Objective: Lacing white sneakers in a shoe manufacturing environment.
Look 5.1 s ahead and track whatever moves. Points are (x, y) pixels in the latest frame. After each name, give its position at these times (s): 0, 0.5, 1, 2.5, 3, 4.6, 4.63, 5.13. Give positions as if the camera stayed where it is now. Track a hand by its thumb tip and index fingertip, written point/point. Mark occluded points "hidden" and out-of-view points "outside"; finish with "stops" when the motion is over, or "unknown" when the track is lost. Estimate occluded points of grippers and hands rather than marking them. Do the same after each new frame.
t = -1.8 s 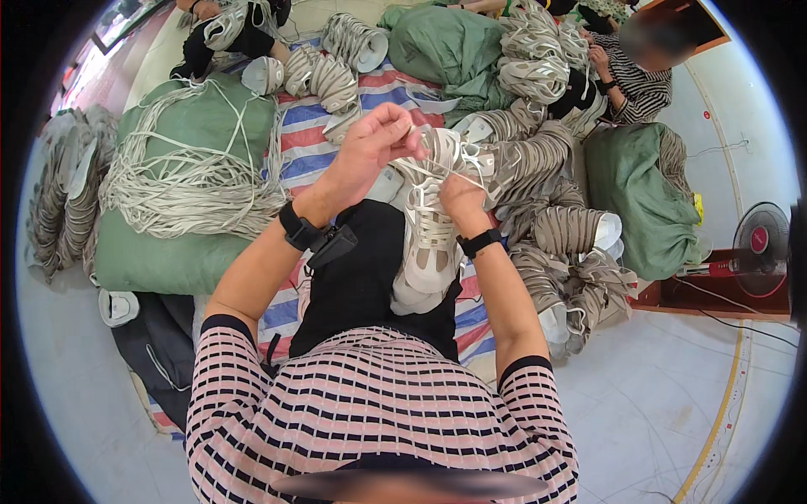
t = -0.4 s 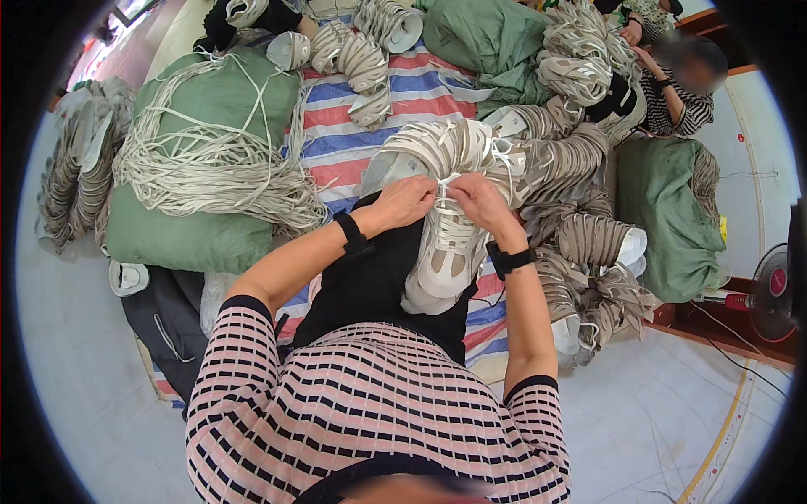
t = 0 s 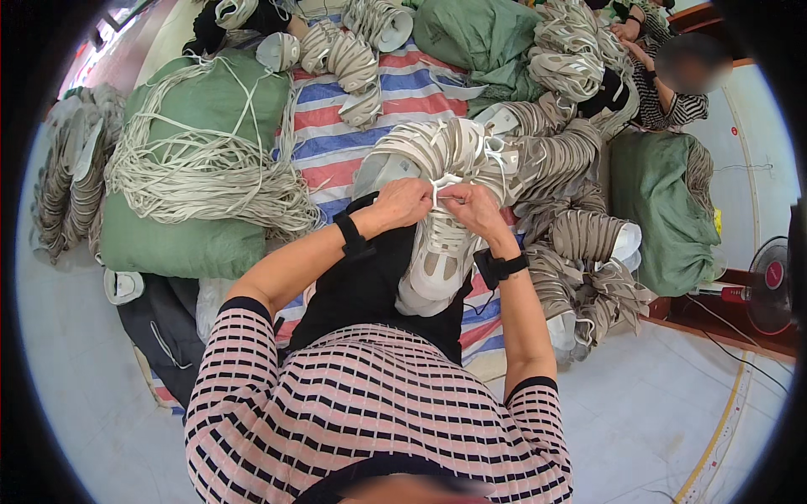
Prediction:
white and beige laced sneaker upper: (441, 246) (438, 247) (447, 239) (444, 245) (449, 240) (477, 196) (475, 195) (474, 215)
stack of white and beige sneaker uppers: (421, 305) (421, 305) (421, 305) (421, 305) (421, 305) (452, 270) (452, 271) (471, 287)
white flat shoelace: (439, 193) (431, 199) (470, 214) (473, 213) (453, 216) (468, 177) (466, 176) (453, 190)
left hand: (428, 201)/(424, 200) (424, 205)/(413, 203) (424, 202)/(423, 197) (468, 203)/(470, 199) (344, 159)/(341, 154) (456, 295)/(471, 265) (458, 296)/(473, 267) (468, 312)/(487, 288)
right hand: (449, 201)/(444, 195) (432, 204)/(432, 194) (550, 189)/(544, 187) (481, 205)/(484, 197) (488, 242)/(495, 216) (489, 198)/(487, 160) (487, 194)/(486, 157) (497, 176)/(478, 150)

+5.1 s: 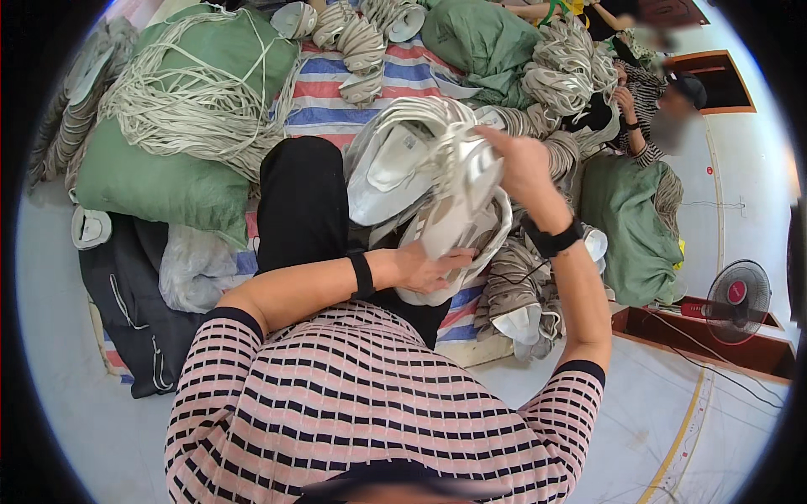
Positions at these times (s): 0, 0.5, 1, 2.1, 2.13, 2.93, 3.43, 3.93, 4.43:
white and beige laced sneaker upper: (462, 192) (396, 172) (441, 196) (456, 138) (457, 140) hidden hidden hidden hidden
stack of white and beige sneaker uppers: (451, 258) (427, 226) (438, 257) (440, 222) (440, 223) (429, 221) (435, 214) (449, 204) (444, 199)
white flat shoelace: (448, 164) (384, 158) (433, 173) hidden hidden hidden hidden hidden hidden
left hand: (443, 287)/(465, 264) (422, 259)/(442, 234) (437, 271)/(442, 227) (430, 264)/(433, 196) (430, 264)/(433, 195) (389, 229)/(388, 215) (405, 251)/(398, 210) (424, 231)/(400, 190) (426, 236)/(396, 194)
right hand: (490, 157)/(476, 131) (433, 154)/(424, 126) (477, 182)/(474, 159) (439, 152)/(443, 139) (445, 159)/(451, 145) (474, 164)/(464, 165) (459, 154)/(452, 161) (473, 248)/(472, 201) (476, 234)/(461, 184)

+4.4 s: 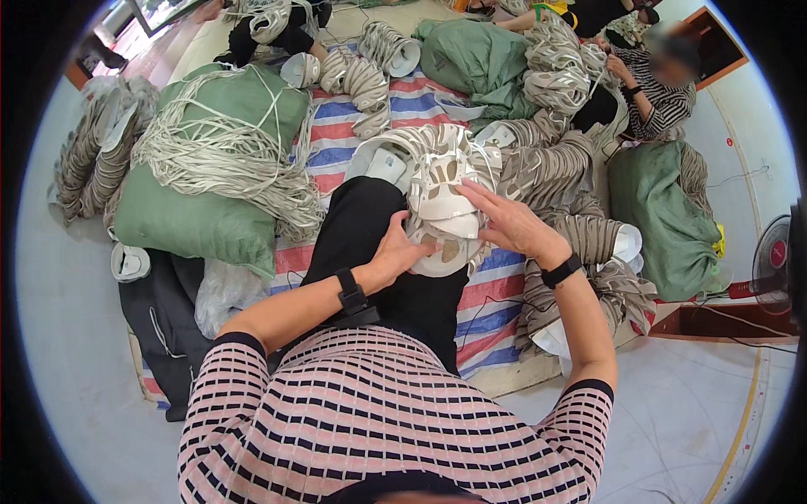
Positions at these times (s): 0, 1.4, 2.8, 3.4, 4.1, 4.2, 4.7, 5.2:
stack of white and beige sneaker uppers: (445, 204) (422, 226) (436, 241) (433, 241) (437, 251) stops
left hand: (439, 248)/(408, 213) (417, 267)/(396, 197) (441, 274)/(430, 202) (442, 273)/(456, 222) (317, 173)/(313, 172) (272, 184)/(269, 179) (256, 204)/(258, 199) (260, 190)/(258, 184)
right hand: (488, 237)/(461, 187) (445, 177)/(436, 179) (469, 198)/(458, 198) (465, 206)/(468, 209) (465, 199)/(460, 192) stops

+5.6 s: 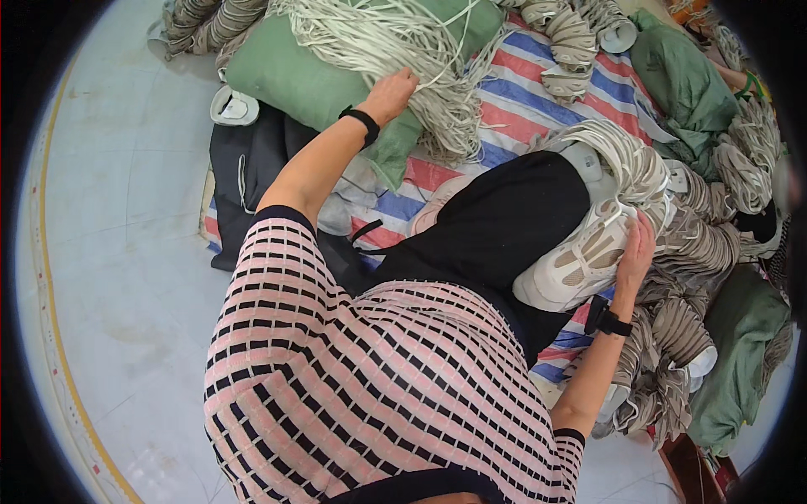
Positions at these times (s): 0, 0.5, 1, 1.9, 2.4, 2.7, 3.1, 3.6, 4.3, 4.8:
stack of white and beige sneaker uppers: (580, 258) (578, 260) (584, 258) (577, 252) (573, 250) (569, 245) (570, 248) (572, 249) (584, 260) (584, 260)
white flat shoelace: hidden hidden hidden hidden hidden hidden hidden hidden (494, 127) (632, 255)
left hand: (405, 92)/(410, 87) (389, 78)/(392, 70) (398, 88)/(405, 81) (407, 106)/(411, 99) (407, 100)/(400, 90) (392, 89)/(388, 90) (389, 77)/(391, 73) (387, 87)/(387, 84) (496, 175)/(489, 170) (563, 175)/(540, 179)

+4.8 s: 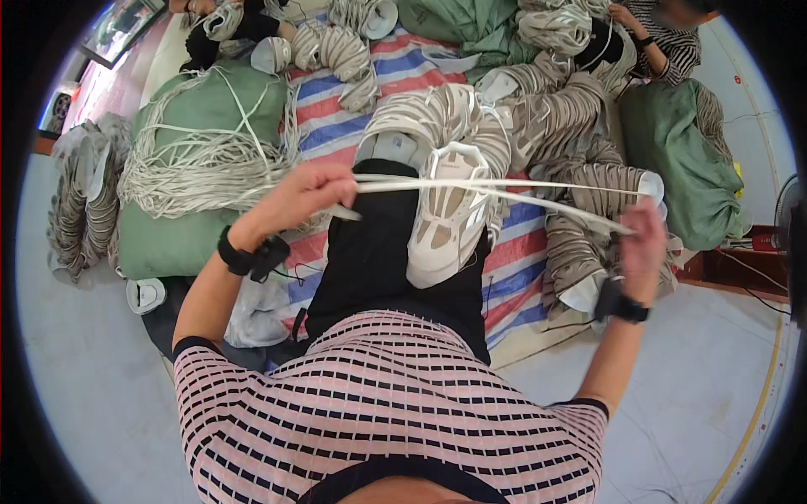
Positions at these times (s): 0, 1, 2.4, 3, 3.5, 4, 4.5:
white flat shoelace: (467, 186) (521, 160) hidden (429, 170) (478, 214) (465, 214) (474, 219)
left hand: (352, 186)/(342, 202) (445, 174)/(424, 161) (465, 199)/(475, 161) (275, 121)/(279, 134) (269, 195)/(265, 205) (429, 199)/(426, 194) (396, 207)/(393, 207)
right hand: (645, 207)/(638, 210) (466, 155)/(477, 159) (504, 179)/(509, 189) (565, 241)/(558, 247) (679, 263)/(675, 264) (504, 188)/(502, 159) (564, 224)/(558, 226)

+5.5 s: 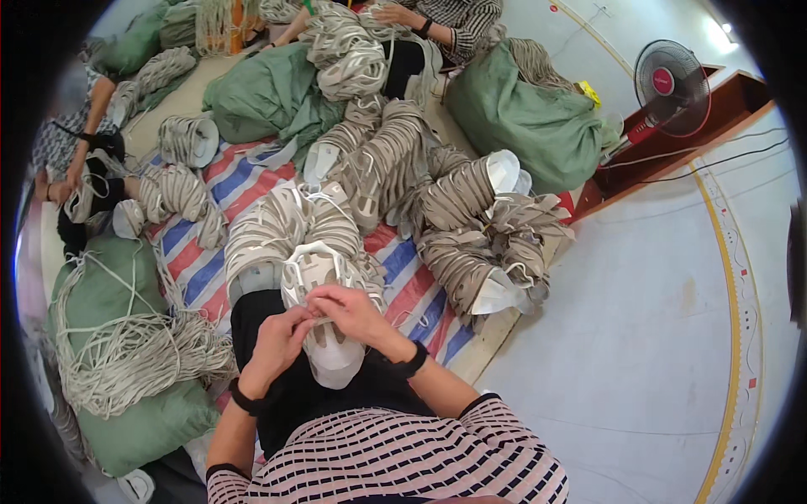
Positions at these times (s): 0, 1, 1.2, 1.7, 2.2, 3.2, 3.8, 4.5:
white flat shoelace: (315, 320) (324, 333) (322, 328) (332, 320) (331, 314) (331, 319) (331, 321) (341, 299)
left hand: (305, 325)/(305, 322) (317, 340)/(315, 326) (277, 304)/(260, 272) (289, 314)/(282, 313) (324, 316)/(310, 312) (321, 316)/(310, 312) (319, 321)/(309, 314) (331, 316)/(327, 301)
right hand: (327, 299)/(319, 294) (331, 330)/(327, 329) (341, 325)/(342, 321) (362, 313)/(362, 308) (342, 307)/(345, 303) (342, 308)/(342, 303) (342, 312)/(341, 306) (347, 303)/(346, 301)

